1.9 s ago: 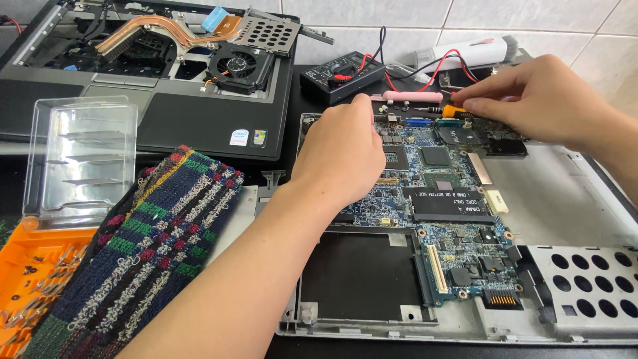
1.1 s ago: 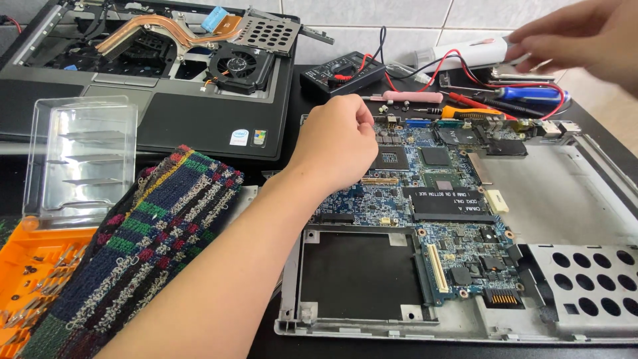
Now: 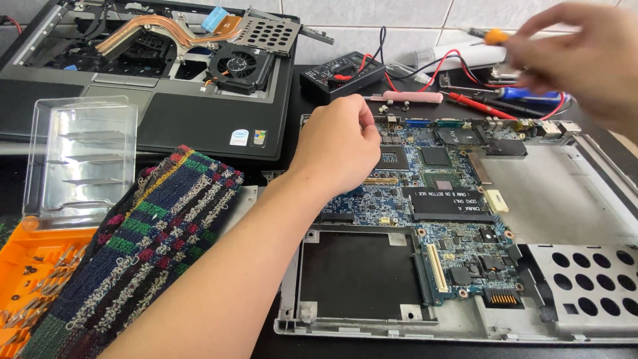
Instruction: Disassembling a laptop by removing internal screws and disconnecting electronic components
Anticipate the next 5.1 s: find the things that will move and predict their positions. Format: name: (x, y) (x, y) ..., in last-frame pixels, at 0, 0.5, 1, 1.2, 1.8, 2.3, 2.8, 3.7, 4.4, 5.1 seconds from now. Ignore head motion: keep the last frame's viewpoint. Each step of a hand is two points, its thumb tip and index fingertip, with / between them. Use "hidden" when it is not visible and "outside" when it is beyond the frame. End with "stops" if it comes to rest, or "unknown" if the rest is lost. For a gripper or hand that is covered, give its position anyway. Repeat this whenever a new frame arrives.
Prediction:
orange and black screwdriver: (508, 39) (567, 78) (554, 77) (551, 76) (548, 77) (589, 72) (608, 54) (594, 79) (594, 85) (482, 112)
right hand: (504, 50)/(511, 44) (532, 54)/(543, 82) (517, 59)/(538, 89) (518, 65)/(532, 95) (507, 68)/(527, 92) (590, 44)/(579, 65) (610, 40)/(596, 47) (584, 44)/(568, 67) (571, 39)/(563, 81) (487, 105)/(458, 70)

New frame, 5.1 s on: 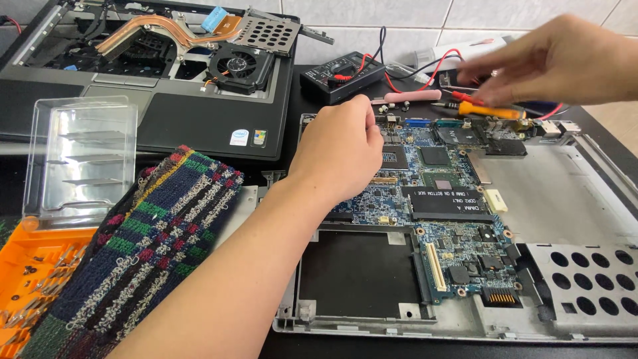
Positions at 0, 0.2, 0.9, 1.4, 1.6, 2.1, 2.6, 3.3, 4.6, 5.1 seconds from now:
laptop base with blue motherboard: (453, 218) (453, 218) (447, 204) (442, 205) (439, 206) (434, 212) (428, 211) stops
left hand: (367, 128)/(369, 138) (366, 125)/(366, 137) (348, 149)/(317, 182) (341, 147)/(320, 180) (339, 149)/(319, 179) (354, 173)/(363, 176) (485, 208)/(485, 186) (483, 208)/(485, 187) (482, 205)/(483, 184) (482, 205)/(481, 181)
right hand: (487, 103)/(458, 69) (505, 102)/(483, 80) (544, 131)/(527, 115) (534, 127)/(526, 126) (540, 125)/(526, 125) (536, 129)/(526, 128) (538, 128)/(530, 131) (544, 114)/(536, 114) unknown

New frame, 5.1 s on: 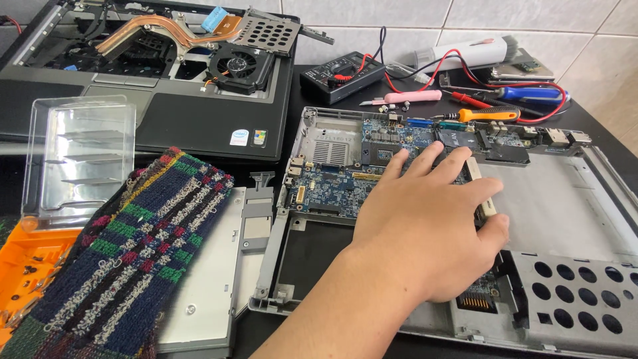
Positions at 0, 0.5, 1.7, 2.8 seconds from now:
left hand: (503, 213)/(497, 186) (502, 216)/(499, 189) (505, 220)/(501, 192) (498, 223)/(502, 204)

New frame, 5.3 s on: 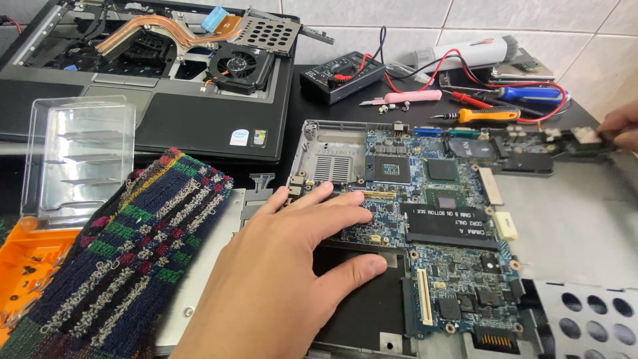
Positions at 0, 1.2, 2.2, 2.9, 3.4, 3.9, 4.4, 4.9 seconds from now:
left hand: (379, 261)/(371, 223) (530, 224)/(501, 171) (508, 221)/(508, 172) (508, 223)/(509, 175) (505, 221)/(509, 173) (507, 222)/(513, 166) (508, 219)/(478, 137) (509, 225)/(481, 147)
right hand: (613, 144)/(597, 138) (594, 144)/(580, 133) (601, 146)/(589, 133) (602, 150)/(593, 145) (594, 147)/(586, 138) (600, 141)/(586, 143) (599, 144)/(583, 145) (598, 151)/(588, 148)

